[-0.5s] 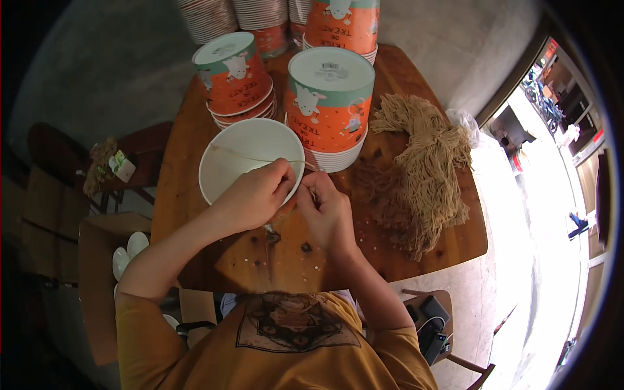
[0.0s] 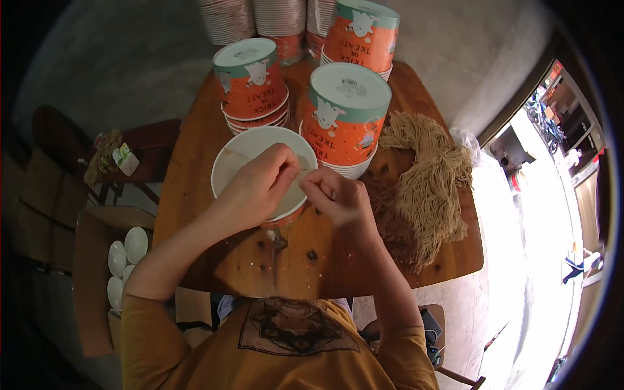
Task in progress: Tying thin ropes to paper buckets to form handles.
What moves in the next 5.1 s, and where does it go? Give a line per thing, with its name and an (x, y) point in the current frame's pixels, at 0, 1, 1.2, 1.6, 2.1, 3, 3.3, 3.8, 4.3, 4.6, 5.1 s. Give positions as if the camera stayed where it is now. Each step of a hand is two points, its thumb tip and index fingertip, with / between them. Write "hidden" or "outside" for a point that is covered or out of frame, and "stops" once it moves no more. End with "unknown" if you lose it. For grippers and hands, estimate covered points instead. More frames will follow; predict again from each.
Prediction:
paper bucket with white interior: (263, 175) (271, 176) (271, 176) (271, 177) (275, 179) stops
thin tan rope: (300, 172) (319, 176) (322, 175) (323, 180) (302, 201) (321, 191) stops
left hand: (293, 175)/(289, 168) (318, 181)/(319, 187) (323, 188)/(324, 195) (322, 193)/(323, 199) (318, 187)/(324, 187) (313, 199)/(315, 186) (310, 199)/(312, 188) (308, 194)/(305, 189) (313, 196)/(313, 179) (314, 197)/(317, 175) (316, 195)/(318, 176)
right hand: (310, 189)/(312, 185) (331, 178)/(325, 173) (328, 167)/(321, 168) (343, 189)/(344, 180) (313, 205)/(324, 204) (324, 197)/(328, 189) (324, 196)/(329, 194) (323, 199)/(329, 197) (324, 200)/(331, 199) (325, 196)/(328, 197) (326, 200)/(330, 190)

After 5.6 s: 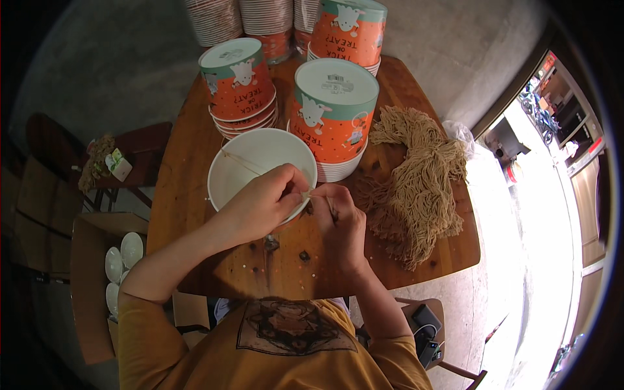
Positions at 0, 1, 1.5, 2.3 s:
left hand: (300, 197)/(299, 190) (305, 203)/(299, 202) (305, 197)/(300, 198) (297, 200)/(290, 200)
right hand: (314, 201)/(320, 193) (319, 202)/(324, 194) (319, 202)/(324, 194) (322, 208)/(325, 206)

